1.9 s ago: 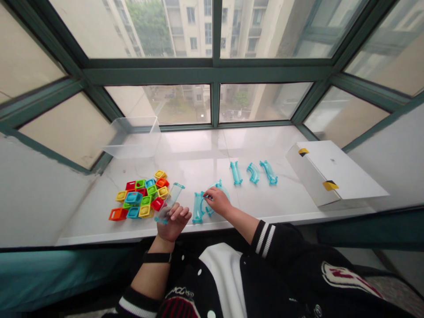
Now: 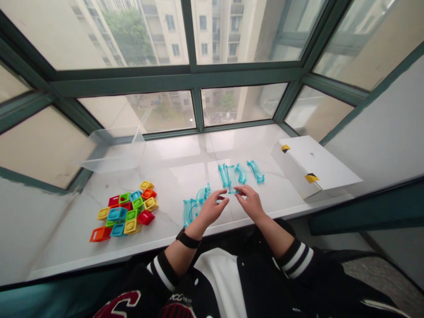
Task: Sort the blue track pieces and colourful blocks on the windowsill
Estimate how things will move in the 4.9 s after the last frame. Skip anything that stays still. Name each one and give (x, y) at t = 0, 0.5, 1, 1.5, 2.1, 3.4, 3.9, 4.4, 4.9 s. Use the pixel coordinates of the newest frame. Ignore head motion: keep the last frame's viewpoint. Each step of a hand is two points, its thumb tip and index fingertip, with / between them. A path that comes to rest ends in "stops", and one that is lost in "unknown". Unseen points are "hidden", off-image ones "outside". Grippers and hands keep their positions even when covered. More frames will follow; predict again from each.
straight translucent blue track piece: (231, 179) (226, 172) stops
left hand: (228, 199)/(228, 192) (229, 191)/(227, 181) (230, 192)/(226, 182) (229, 191)/(223, 180) (229, 191)/(221, 179) (180, 217)/(180, 220) (175, 214)/(176, 217) (176, 213)/(177, 216) (180, 215)/(181, 218)
right hand: (237, 193)/(233, 189) (233, 182)/(229, 178) (232, 182)/(227, 178) (232, 184)/(230, 175) (232, 188)/(230, 179) (215, 213)/(210, 204) (217, 214)/(210, 204) (217, 214)/(211, 205) (203, 223)/(195, 212)

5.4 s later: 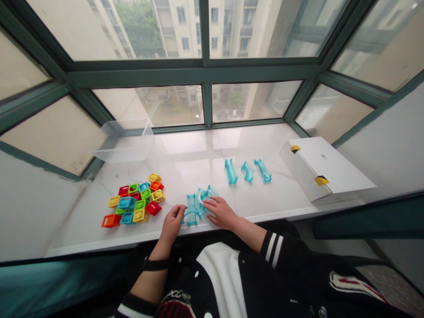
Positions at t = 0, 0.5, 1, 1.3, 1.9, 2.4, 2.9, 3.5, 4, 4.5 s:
curved translucent blue track piece: (192, 211) (198, 210) (205, 205) (207, 204) (214, 206) (234, 200) (255, 178) (248, 169) stops
left hand: (186, 207)/(187, 209) (190, 207)/(191, 209) (197, 207)/(196, 201) (197, 206)/(194, 205) (202, 204)/(202, 206) (224, 189)/(225, 194) (256, 191)/(255, 182) (257, 187)/(249, 173) (255, 186)/(247, 172) (256, 186)/(245, 172)
right hand: (208, 217)/(200, 206) (212, 211)/(207, 199) (215, 209)/(213, 197) (219, 208)/(216, 198) (228, 211)/(224, 206) (248, 209)/(246, 205) (262, 187)/(261, 186) (255, 178)/(252, 177) stops

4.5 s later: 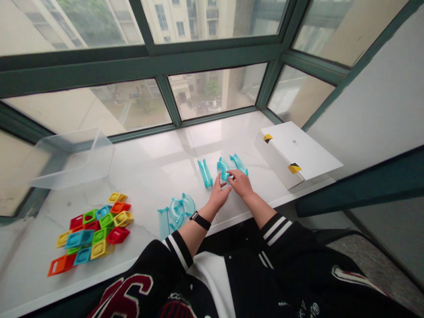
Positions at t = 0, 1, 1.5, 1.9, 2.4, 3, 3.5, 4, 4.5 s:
left hand: (233, 186)/(221, 172) (231, 189)/(222, 173) (190, 203)/(190, 196) (152, 220)/(154, 217) (163, 231)/(164, 224) (179, 229)/(177, 215) (186, 222)/(184, 210) stops
right hand: (230, 178)/(226, 173) (231, 179)/(230, 171) (231, 194)/(232, 191) (226, 200)/(224, 196) (203, 219)/(197, 212) (198, 220)/(192, 212) (198, 219)/(192, 213) (200, 217)/(197, 215) (201, 214)/(197, 212)

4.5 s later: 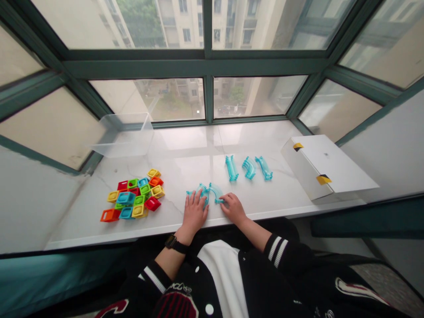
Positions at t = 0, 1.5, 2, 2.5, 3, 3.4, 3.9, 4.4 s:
curved translucent blue track piece: (217, 193) (219, 187) (219, 188) (247, 164) (253, 160) (250, 162) stops
left hand: (207, 205)/(208, 198) (220, 210)/(220, 197) (221, 210)/(221, 199) (247, 187)/(247, 178) (256, 181)/(257, 173) (254, 183)/(254, 174) (254, 183)/(253, 173) (255, 183)/(250, 170)
right hand: (223, 203)/(219, 200) (224, 201)/(223, 201) (225, 201)/(222, 200) (251, 178)/(247, 177) (258, 172)/(255, 171) (256, 173)/(252, 172) (256, 174)/(253, 168) (256, 175)/(255, 166)

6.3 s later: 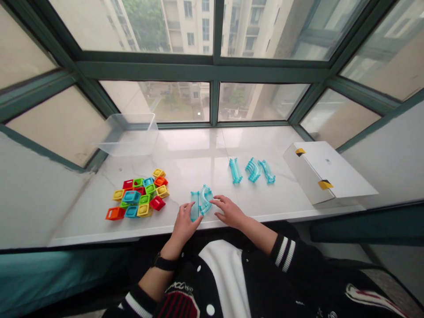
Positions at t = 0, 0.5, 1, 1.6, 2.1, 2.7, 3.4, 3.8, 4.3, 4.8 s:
curved translucent blue track piece: (206, 195) (208, 196) (212, 195) (222, 186) (234, 194) (231, 196) (233, 195) (236, 195) (245, 187) (262, 160)
straight translucent blue track piece: (195, 206) (195, 206) (201, 198) stops
left hand: (200, 215)/(195, 202) (200, 217)/(196, 205) (206, 210)/(203, 199) (208, 214)/(209, 203) (208, 213)/(208, 202) (206, 213)/(206, 202) stops
right hand: (216, 213)/(208, 202) (214, 211)/(207, 206) (220, 207)/(215, 206) (230, 195)/(230, 195) (240, 204)/(241, 204) (238, 209)/(237, 202) (244, 207)/(238, 205) (248, 206)/(242, 204) (258, 198)/(253, 198) (267, 174)/(263, 173)

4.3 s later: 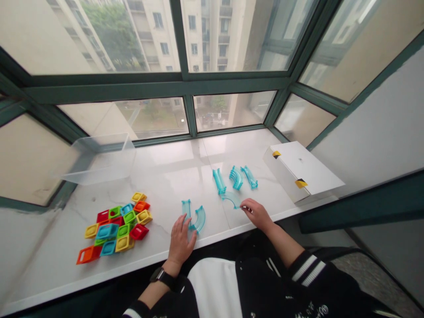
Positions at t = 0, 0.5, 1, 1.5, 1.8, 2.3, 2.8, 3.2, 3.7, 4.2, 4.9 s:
curved translucent blue track piece: (231, 199) (242, 169) (239, 172) stops
curved translucent blue track piece: (200, 219) (200, 219) (200, 219) (200, 219) (200, 219) (200, 219) (200, 219) (200, 219) (204, 221) (213, 213) (213, 212)
left hand: (193, 231)/(192, 218) (193, 231)/(192, 219) (193, 231)/(192, 219) (194, 231)/(192, 219) (193, 231)/(192, 219) (194, 231)/(192, 220) (193, 231)/(194, 220) (194, 231)/(194, 220) (195, 231)/(195, 221) (193, 231)/(194, 219) (180, 229)/(181, 222)
right hand: (243, 208)/(239, 209) (249, 182)/(245, 182) (245, 181)/(242, 181) (244, 182)/(241, 181) (244, 183)/(241, 179) (244, 183)/(241, 179) (245, 184)/(244, 177) (217, 220)/(210, 214) (211, 232)/(207, 226) (222, 221)/(217, 215) (203, 234)/(195, 228)

